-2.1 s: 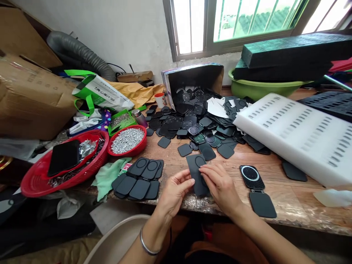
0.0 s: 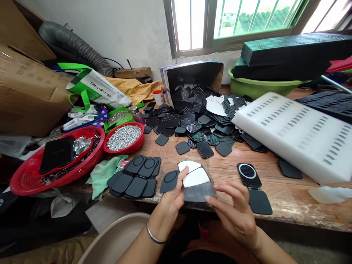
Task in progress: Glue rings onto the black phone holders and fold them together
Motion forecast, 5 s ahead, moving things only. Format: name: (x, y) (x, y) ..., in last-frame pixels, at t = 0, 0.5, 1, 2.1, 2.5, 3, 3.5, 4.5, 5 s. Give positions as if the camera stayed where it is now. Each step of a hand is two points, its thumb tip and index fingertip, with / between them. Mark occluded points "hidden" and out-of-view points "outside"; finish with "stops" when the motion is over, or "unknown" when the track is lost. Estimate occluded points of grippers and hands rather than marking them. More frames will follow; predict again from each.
black ring-embossed cover pad: (198, 193) (282, 170) (258, 173) (225, 193) (224, 194) (224, 195) (222, 195) (217, 182) (218, 183)
black ring-embossed cover pad: (170, 181) (196, 187) (223, 207) (184, 200) (184, 201) (185, 201) (187, 205) (185, 205) (184, 204)
white backing sheet: (194, 174) (185, 157) (187, 163) stops
black hinged holder with white ring: (254, 188) (254, 188) (239, 186) (211, 202) (210, 203) (211, 203) (209, 204) (207, 194) (207, 195)
left hand: (189, 165)/(194, 167) (204, 166)/(202, 154) (230, 194)/(234, 181) (211, 195)/(209, 189) (210, 195)/(208, 189) (212, 195)/(211, 191) (213, 194)/(208, 193) (206, 185)/(203, 188) (207, 186)/(203, 189)
right hand: (221, 201)/(210, 199) (289, 176)/(300, 161) (267, 175)/(268, 178) (229, 187)/(226, 189) (227, 187)/(227, 191) (227, 188)/(225, 190) (225, 188)/(228, 194) (233, 177)/(241, 162) (229, 175)/(239, 164)

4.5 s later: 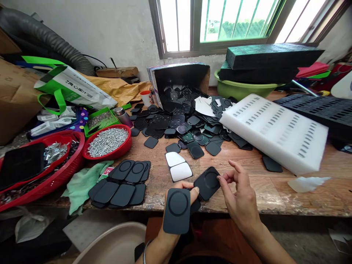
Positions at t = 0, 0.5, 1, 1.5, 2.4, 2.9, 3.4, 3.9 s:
black ring-embossed cover pad: (208, 183) (209, 184) (183, 186) (137, 172) hidden hidden hidden hidden
black ring-embossed cover pad: (177, 210) (176, 209) (141, 223) (131, 202) (164, 218) (167, 212) (179, 208) (179, 214)
white backing sheet: (178, 166) (178, 166) (178, 166) (182, 166) (214, 232) stops
black hinged holder with white ring: (199, 197) (199, 198) (168, 206) (133, 182) hidden hidden hidden hidden
black hinged phone holder: (193, 147) (193, 147) (193, 147) (193, 147) (193, 147) (197, 161) (195, 177) (185, 181)
black hinged phone holder: hidden hidden hidden hidden (212, 147) (212, 147) (212, 147) (211, 159)
left hand: (198, 187)/(195, 190) (199, 188)/(195, 191) (168, 193)/(166, 195) (140, 177)/(136, 169) (185, 197)/(185, 193) (186, 191)/(184, 183) (189, 196)/(193, 176) (189, 198)/(191, 182)
right hand: (223, 177)/(229, 161) (220, 175)/(228, 164) (214, 165)/(214, 177) (184, 176)/(185, 162) (201, 162)/(202, 163) (205, 171)/(202, 175) (202, 166)/(198, 163) (210, 166)/(213, 155)

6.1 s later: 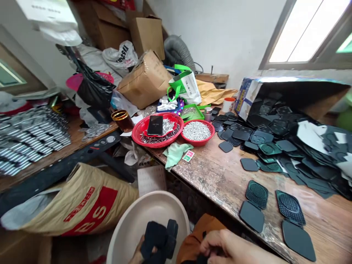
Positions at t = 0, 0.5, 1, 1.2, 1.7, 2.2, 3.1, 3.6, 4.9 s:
black ring-embossed cover pad: hidden hidden hidden (223, 205) (251, 222) (252, 225) (243, 214) (250, 220) hidden
black hinged phone holder: (254, 205) (254, 205) (254, 205) (254, 198) (252, 189) (239, 185) stops
black hinged phone holder: (294, 224) (294, 224) (294, 224) (292, 215) (284, 216) (280, 213) (271, 204) (276, 196) (276, 196)
black hinged phone holder: (257, 165) (257, 165) (257, 165) (257, 165) (256, 160) (258, 157) (294, 217) (291, 215) (305, 213)
black hinged phone holder: hidden hidden hidden hidden hidden hidden hidden (282, 151) (326, 234)
right hand: outside/(202, 259) (250, 256)/(240, 247) (312, 216)/(303, 209) (294, 215)/(289, 194) (276, 169)/(268, 167) (271, 165)/(266, 164) (315, 230)/(297, 217) (288, 165)/(277, 160) (306, 227)/(304, 206)

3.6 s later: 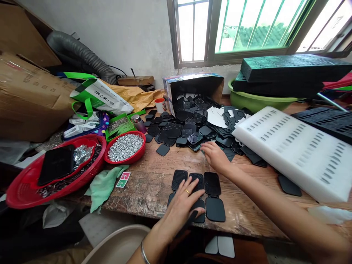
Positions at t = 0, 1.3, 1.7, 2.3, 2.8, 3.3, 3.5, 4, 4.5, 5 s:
black ring-embossed cover pad: (188, 223) hidden hidden hidden hidden hidden hidden hidden (247, 230) (247, 228)
black hinged phone holder: (214, 197) (216, 195) (219, 190) stops
black hinged phone holder: (197, 145) (232, 199) (232, 198) (232, 198) (235, 197) (236, 197) (237, 195) (236, 184) stops
black hinged phone holder: hidden hidden hidden (233, 152) (258, 190) (248, 194) (252, 195) (254, 198) stops
small white glue bottle: (330, 215) (330, 215) (330, 215) (330, 215) (330, 215) (330, 215) (330, 215) (325, 210) (274, 181) (259, 169)
left hand: (201, 211)/(205, 191) (212, 216)/(217, 196) (213, 219)/(218, 196) (213, 219)/(219, 198) (238, 223)/(241, 199) (230, 217)/(238, 200) (228, 213)/(235, 196) (260, 224)/(259, 200) (255, 221)/(257, 197) (255, 220)/(257, 198)
right hand: (206, 153)/(200, 151) (225, 198)/(222, 181) (220, 148)/(217, 148) (244, 152)/(240, 154) (274, 201)/(276, 190) (248, 199)/(242, 181) (260, 205)/(256, 191) (319, 211)/(325, 206) (280, 185)/(277, 179) (265, 165)/(265, 171)

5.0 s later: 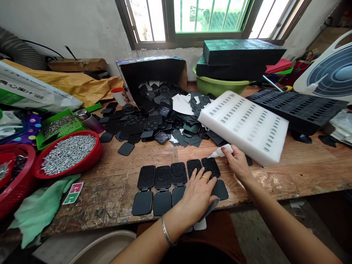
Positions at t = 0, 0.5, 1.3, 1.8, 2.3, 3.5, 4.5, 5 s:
black ring-embossed cover pad: (211, 208) (210, 207) (211, 208) (211, 208) (200, 214) (192, 218) (172, 223) (173, 224)
small white glue bottle: (221, 151) (219, 150) (226, 158) (214, 151) (226, 151) (203, 162) (193, 155) (190, 157)
left hand: (217, 198)/(218, 179) (217, 198)/(218, 179) (218, 197)/(219, 178) (219, 197)/(219, 179) (209, 200)/(208, 179) (201, 202)/(199, 181) (181, 204)/(179, 184) (181, 205)/(179, 185)
right hand: (223, 148)/(224, 153) (218, 147)/(221, 152) (223, 157)/(227, 162) (212, 150)/(217, 155) (227, 145)/(227, 151) (201, 160)/(208, 165) (193, 149)/(196, 154) (187, 156)/(193, 161)

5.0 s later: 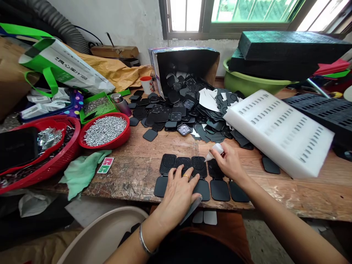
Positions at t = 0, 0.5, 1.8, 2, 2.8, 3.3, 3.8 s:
black ring-embossed cover pad: (191, 210) (191, 210) (176, 213) (176, 213) (161, 213) stops
small white glue bottle: (215, 151) (202, 149) (170, 165) (169, 156) (156, 150) (144, 160) (166, 151)
left hand: (199, 195)/(200, 176) (199, 194)/(199, 175) (183, 196)/(184, 177) (183, 196)/(184, 177) (168, 194)/(169, 176) stops
right hand: (211, 150)/(217, 155) (202, 147)/(207, 153) (186, 157)/(193, 162) (182, 151)/(188, 155) (175, 141)/(181, 146) (168, 153)/(174, 156) (185, 145)/(188, 143)

